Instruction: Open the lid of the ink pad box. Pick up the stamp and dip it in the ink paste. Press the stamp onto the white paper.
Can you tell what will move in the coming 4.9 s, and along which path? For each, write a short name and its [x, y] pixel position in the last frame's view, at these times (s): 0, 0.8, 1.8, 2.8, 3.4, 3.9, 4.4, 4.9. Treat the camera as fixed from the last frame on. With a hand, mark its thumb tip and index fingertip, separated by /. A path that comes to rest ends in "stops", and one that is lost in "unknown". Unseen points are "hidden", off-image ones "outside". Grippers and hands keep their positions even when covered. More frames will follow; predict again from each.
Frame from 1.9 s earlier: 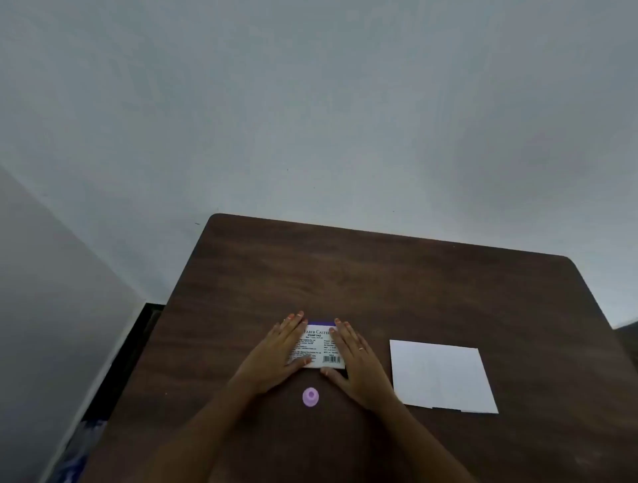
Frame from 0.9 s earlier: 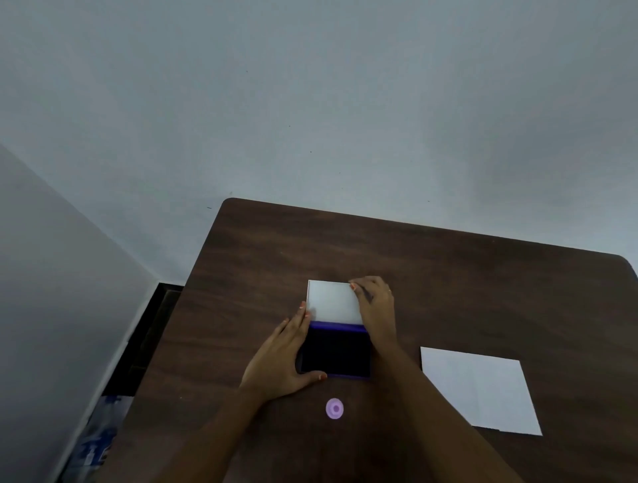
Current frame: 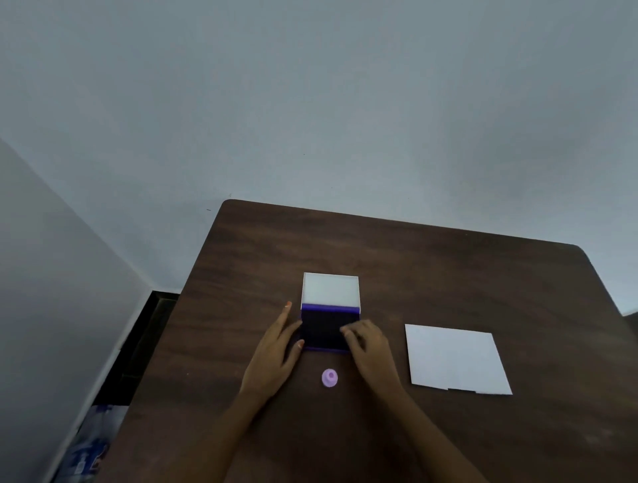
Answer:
small lilac stamp: [330, 376] [345, 364] [374, 344] [315, 317] [314, 318] [333, 309] [391, 313] [465, 327]
left hand: [302, 340]/[302, 314] [337, 379]/[335, 364] [344, 385]/[337, 356] [322, 346]/[300, 305] [321, 345]/[300, 305] [314, 336]/[295, 303] [327, 333]/[325, 310] [454, 414]/[458, 376]
right hand: [346, 332]/[340, 329] [335, 369]/[338, 362] [376, 350]/[370, 339] [311, 314]/[318, 309] [310, 314]/[316, 308] [332, 308]/[338, 306] [393, 315]/[387, 313] [473, 327]/[461, 324]

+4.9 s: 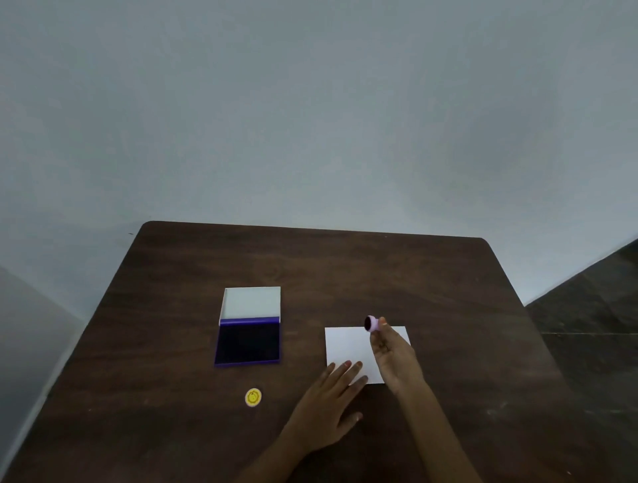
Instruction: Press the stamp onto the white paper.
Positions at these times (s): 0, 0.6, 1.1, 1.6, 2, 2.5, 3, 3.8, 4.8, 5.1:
small lilac stamp: [372, 324] [345, 331] [336, 335] [335, 335] [334, 334] [335, 335] [368, 322] [371, 323] [302, 363] [283, 370]
left hand: [365, 409]/[369, 371] [380, 418]/[375, 389] [375, 420]/[373, 382] [373, 412]/[370, 384] [372, 408]/[367, 367] [378, 410]/[377, 373] [379, 415]/[373, 375] [377, 413]/[373, 372] [263, 407]/[261, 370] [253, 392]/[255, 383]
right hand: [376, 323]/[368, 321] [340, 328]/[346, 327] [332, 332]/[336, 331] [331, 333]/[335, 333] [330, 331]/[334, 331] [329, 336]/[334, 337] [370, 322]/[364, 327] [376, 323]/[369, 326] [305, 366]/[299, 365] [284, 372]/[279, 370]

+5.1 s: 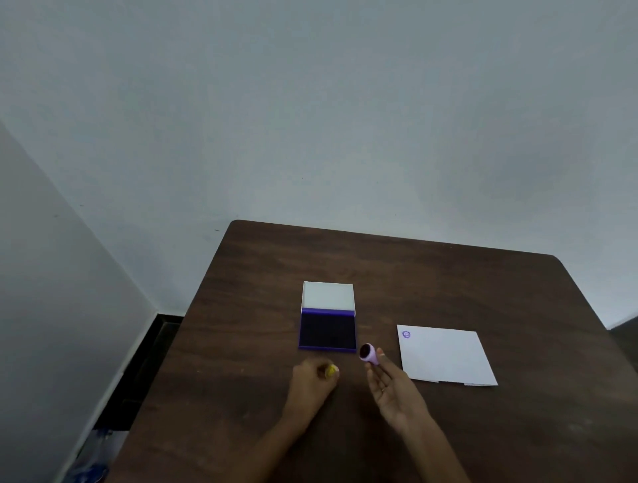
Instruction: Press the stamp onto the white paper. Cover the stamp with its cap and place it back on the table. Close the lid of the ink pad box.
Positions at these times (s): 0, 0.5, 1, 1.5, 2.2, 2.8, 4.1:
white hinged ink pad lid: [328, 296] [328, 296] [328, 296] [328, 296] [328, 296] [329, 294] [328, 328]
small lilac stamp: [368, 354] [353, 350] [350, 347] [335, 352] [329, 364] stops
lilac stamp cap with yellow smiley: [331, 370] [341, 353] [339, 349] [329, 360] [328, 369] stops
left hand: [337, 373]/[338, 365] [341, 352]/[345, 344] [340, 349]/[341, 340] [313, 355]/[317, 349] [288, 316]/[283, 301] [307, 288]/[302, 278] [300, 344]/[305, 329]
right hand: [371, 354]/[366, 353] [357, 351]/[359, 347] [348, 343]/[352, 339] [329, 352]/[332, 350] [355, 308]/[360, 305] [351, 286]/[356, 281] [361, 356]/[352, 338]

